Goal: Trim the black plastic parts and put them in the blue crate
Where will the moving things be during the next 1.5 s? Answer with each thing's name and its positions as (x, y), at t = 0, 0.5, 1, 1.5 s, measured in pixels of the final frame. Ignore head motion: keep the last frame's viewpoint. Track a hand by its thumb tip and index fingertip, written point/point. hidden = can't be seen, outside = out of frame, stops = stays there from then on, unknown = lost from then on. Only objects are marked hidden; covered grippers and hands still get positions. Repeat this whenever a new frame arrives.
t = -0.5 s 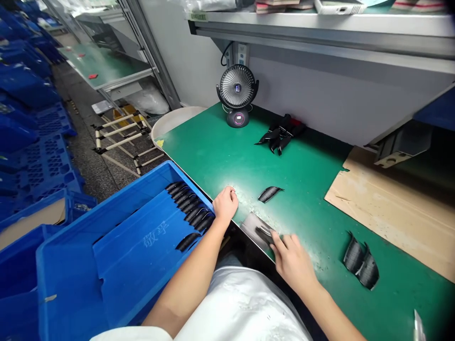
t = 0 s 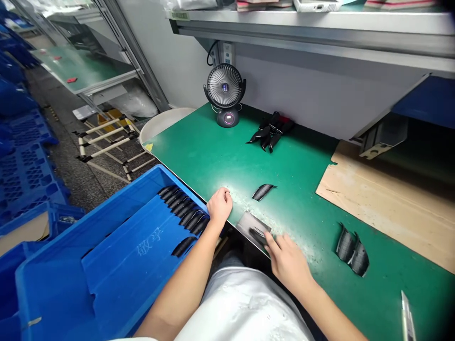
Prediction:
curved black plastic part: (259, 236) (246, 224) (251, 228) (285, 208)
left hand: (227, 195)/(229, 194) (228, 195)/(230, 194) (228, 194)/(229, 193) (270, 193)/(273, 186)
right hand: (263, 239)/(258, 226) (270, 246)/(258, 231) (266, 242)/(258, 228) (299, 223)/(291, 214)

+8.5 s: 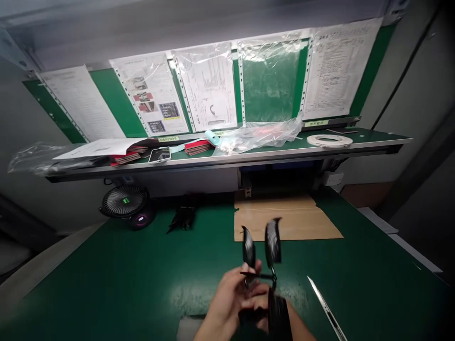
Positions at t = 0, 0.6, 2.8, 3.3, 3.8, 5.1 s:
utility knife: (327, 310) (327, 310) hidden hidden (323, 298) (243, 332)
black plastic runner: (264, 277) (263, 306) (131, 316) hidden hidden hidden
curved black plastic part: hidden hidden hidden outside (210, 300) (197, 308)
left hand: (247, 264)/(249, 273) (254, 313)/(256, 316) (119, 336)/(114, 329) (180, 320)/(184, 296) (203, 279)/(207, 280) (182, 278)/(195, 295)

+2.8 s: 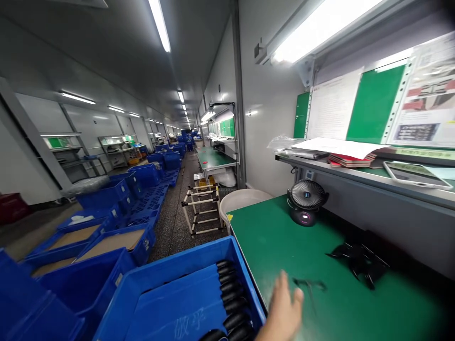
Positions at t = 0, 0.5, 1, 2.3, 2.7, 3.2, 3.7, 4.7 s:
left hand: (303, 292)/(291, 275) outside outside outside outside outside unknown

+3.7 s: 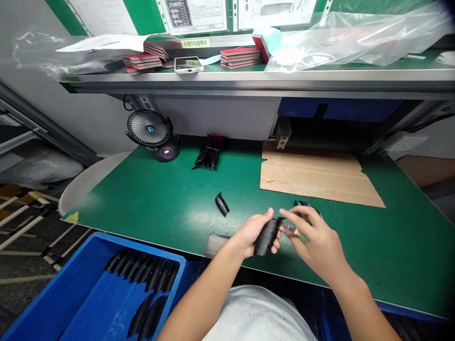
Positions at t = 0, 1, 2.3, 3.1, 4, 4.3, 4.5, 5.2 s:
utility knife: (293, 230) (279, 255) (313, 219) (304, 241) (297, 254) (298, 256) (297, 258) (328, 281)
curved black plastic part: (267, 237) (258, 227) (215, 211) (223, 206) stops
curved black plastic part: (299, 204) (299, 204) (303, 209) (289, 249) (277, 240) stops
left hand: (271, 208)/(281, 227) (244, 201)/(255, 212) (209, 196)/(210, 195) (274, 215)/(283, 232) (260, 210)/(256, 235) (256, 215)/(253, 243) (259, 216)/(255, 243) (256, 213)/(253, 239)
right hand: (292, 230)/(283, 216) (279, 257)/(287, 279) (313, 220)/(312, 214) (298, 238)/(288, 240) (297, 260)/(289, 237) (296, 259)/(280, 239) (293, 259)/(278, 243) (307, 267)/(292, 243)

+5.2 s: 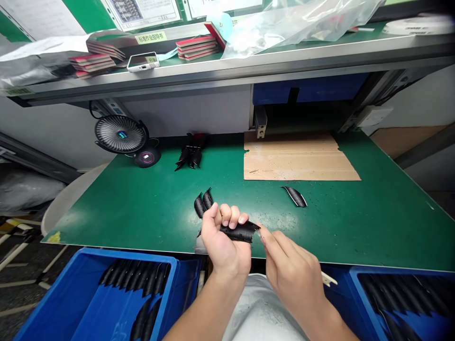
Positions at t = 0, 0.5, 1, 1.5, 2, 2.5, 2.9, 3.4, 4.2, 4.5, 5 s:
utility knife: (291, 258) (280, 247) (297, 246) (308, 206) (276, 217) (265, 230) (264, 232) (296, 247) (266, 230) (284, 231) (278, 221)
curved black plastic part: (239, 231) (244, 223) (245, 221) (278, 203) stops
curved black plastic part: (295, 196) (295, 196) (295, 196) (297, 194) (251, 214) (244, 224) (244, 226) (243, 223) (239, 221) (231, 217) (262, 210)
left hand: (218, 206)/(218, 231) (233, 197)/(235, 216) (235, 197)/(236, 214) (250, 209)/(247, 206) (236, 184)/(233, 205) (219, 194)/(220, 220) (220, 198)/(222, 226) (220, 196)/(220, 222) (219, 195)/(218, 214) (213, 198)/(211, 214) (219, 217)/(213, 211)
right hand: (274, 248)/(259, 229) (264, 243)/(256, 227) (283, 228)/(275, 227) (299, 202)/(304, 201) (275, 225)/(265, 209) (261, 233)/(249, 222) (264, 234)/(261, 248) (279, 239)/(262, 222) (251, 227)/(250, 240) (263, 226)/(264, 225) (270, 219)/(276, 226)

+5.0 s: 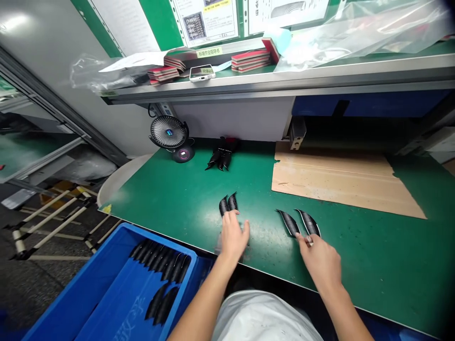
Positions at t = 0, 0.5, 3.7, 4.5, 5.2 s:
utility knife: (309, 241) (344, 245) (354, 262) stops
curved black plastic part: (224, 206) (224, 203) (251, 244) (231, 245) (242, 221)
left hand: (246, 221)/(241, 213) (223, 214)/(230, 205) unknown
right hand: (301, 236)/(306, 245) (331, 243)/(346, 237) (255, 252)/(251, 235) (240, 254)/(236, 240) (247, 238)/(247, 223)

